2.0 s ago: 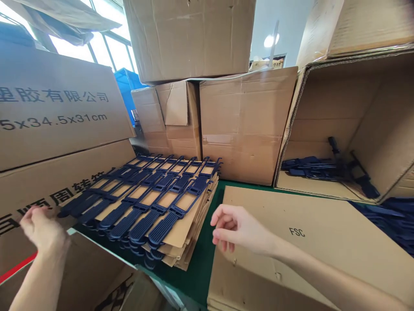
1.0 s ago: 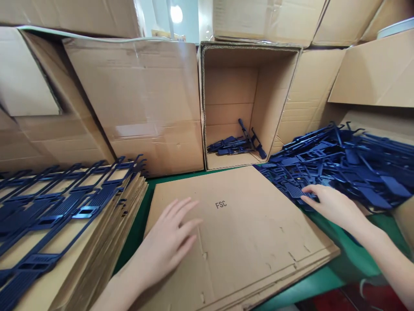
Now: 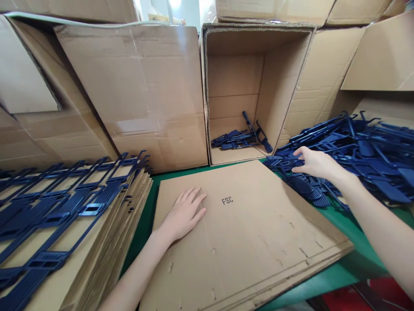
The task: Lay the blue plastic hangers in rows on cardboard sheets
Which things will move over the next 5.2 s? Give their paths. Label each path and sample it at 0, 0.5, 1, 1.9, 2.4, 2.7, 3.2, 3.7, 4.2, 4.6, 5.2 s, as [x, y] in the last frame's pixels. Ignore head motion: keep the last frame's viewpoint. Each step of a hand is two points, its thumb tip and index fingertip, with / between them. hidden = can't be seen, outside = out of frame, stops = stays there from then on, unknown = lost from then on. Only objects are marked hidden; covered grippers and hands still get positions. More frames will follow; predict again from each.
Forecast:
blue plastic hanger: [286, 162] [250, 160] [175, 198] [186, 185] [181, 206] [181, 204] [177, 206] [174, 205] [173, 211] [169, 210] [166, 211]
right hand: [292, 169]/[294, 157] [266, 167]/[262, 152] [199, 184]/[184, 184] [203, 174]/[195, 169] [189, 201]/[183, 197] [189, 196]/[184, 196] [189, 199]/[183, 202] [187, 199]/[181, 200] [242, 165]/[242, 159] [268, 171]/[267, 166] [260, 171]/[263, 166]

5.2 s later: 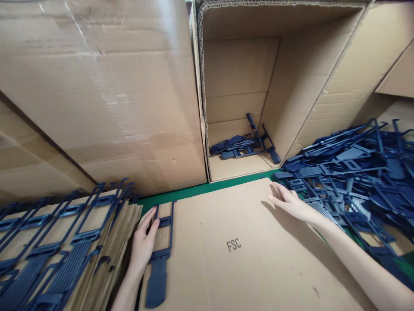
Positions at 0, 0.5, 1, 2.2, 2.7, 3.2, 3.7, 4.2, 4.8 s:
blue plastic hanger: [161, 251] [162, 251] [163, 252] [169, 248] [172, 241] [172, 239] [173, 241] stops
blue plastic hanger: hidden hidden hidden hidden [248, 238] [247, 274] outside outside outside
left hand: [157, 219]/[157, 208] [153, 224]/[156, 213] [152, 224]/[154, 213] [161, 230]/[161, 214] [161, 226]/[157, 208] [164, 226]/[161, 208] [160, 227]/[168, 212] [163, 226]/[172, 218] [165, 225]/[170, 219]
right hand: [270, 194]/[271, 183] [257, 176]/[260, 175] [270, 169]/[267, 170] [194, 237]/[192, 237] [231, 240]/[228, 229] [224, 268]/[227, 268] outside/[191, 301] [186, 310]/[180, 302] outside/[181, 306]

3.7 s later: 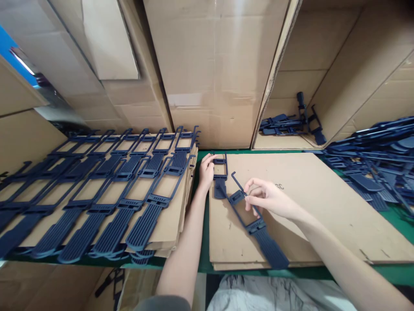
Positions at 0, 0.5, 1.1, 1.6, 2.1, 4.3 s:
blue plastic hanger: [220, 176] [221, 175] [222, 175] [222, 175] [222, 175] [219, 162]
blue plastic hanger: [255, 225] [245, 229] [237, 230] [237, 230] [230, 228] [222, 224]
left hand: [211, 165]/[218, 156] [214, 164]/[221, 160] [215, 164]/[219, 161] [214, 164]/[220, 160] [213, 164]/[220, 160] [241, 180]/[231, 166]
right hand: [245, 198]/[247, 193] [240, 203]/[235, 198] [240, 206]/[234, 202] [236, 206]/[231, 208] [235, 207]/[227, 205] unknown

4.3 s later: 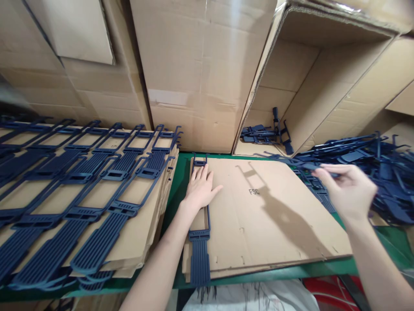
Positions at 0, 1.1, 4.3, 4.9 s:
blue plastic hanger: hidden hidden [345, 176] [300, 176]

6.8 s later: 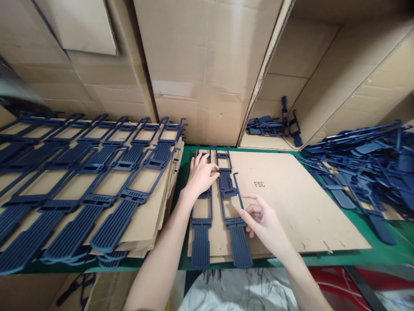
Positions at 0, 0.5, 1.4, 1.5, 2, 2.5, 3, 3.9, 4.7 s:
blue plastic hanger: [234, 220] [232, 219] [228, 219] [227, 219] [227, 219] [224, 220] stops
left hand: [217, 174]/[218, 170] [207, 172]/[213, 173] [209, 174]/[213, 172] [209, 174]/[212, 172] [212, 172]/[216, 166] [218, 174]/[216, 163] stops
right hand: [241, 209]/[241, 198] [240, 207]/[237, 202] [236, 206]/[230, 202] [236, 206]/[230, 201] [238, 193]/[233, 186] [217, 182]/[216, 167] [218, 182]/[215, 167] [218, 180]/[214, 166] [226, 169]/[222, 160]

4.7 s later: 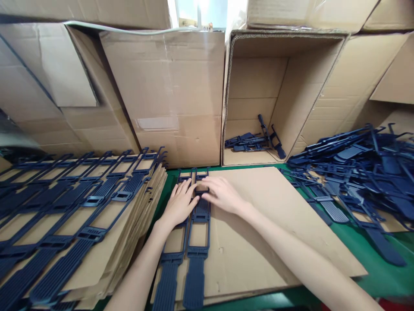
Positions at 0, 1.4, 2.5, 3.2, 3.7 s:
blue plastic hanger: hidden [233, 182] [232, 199] [219, 193] [218, 193]
right hand: [203, 194]/[200, 184] [236, 170]/[237, 177] [229, 186]/[226, 185] [218, 187]/[213, 179] [217, 186]/[212, 178]

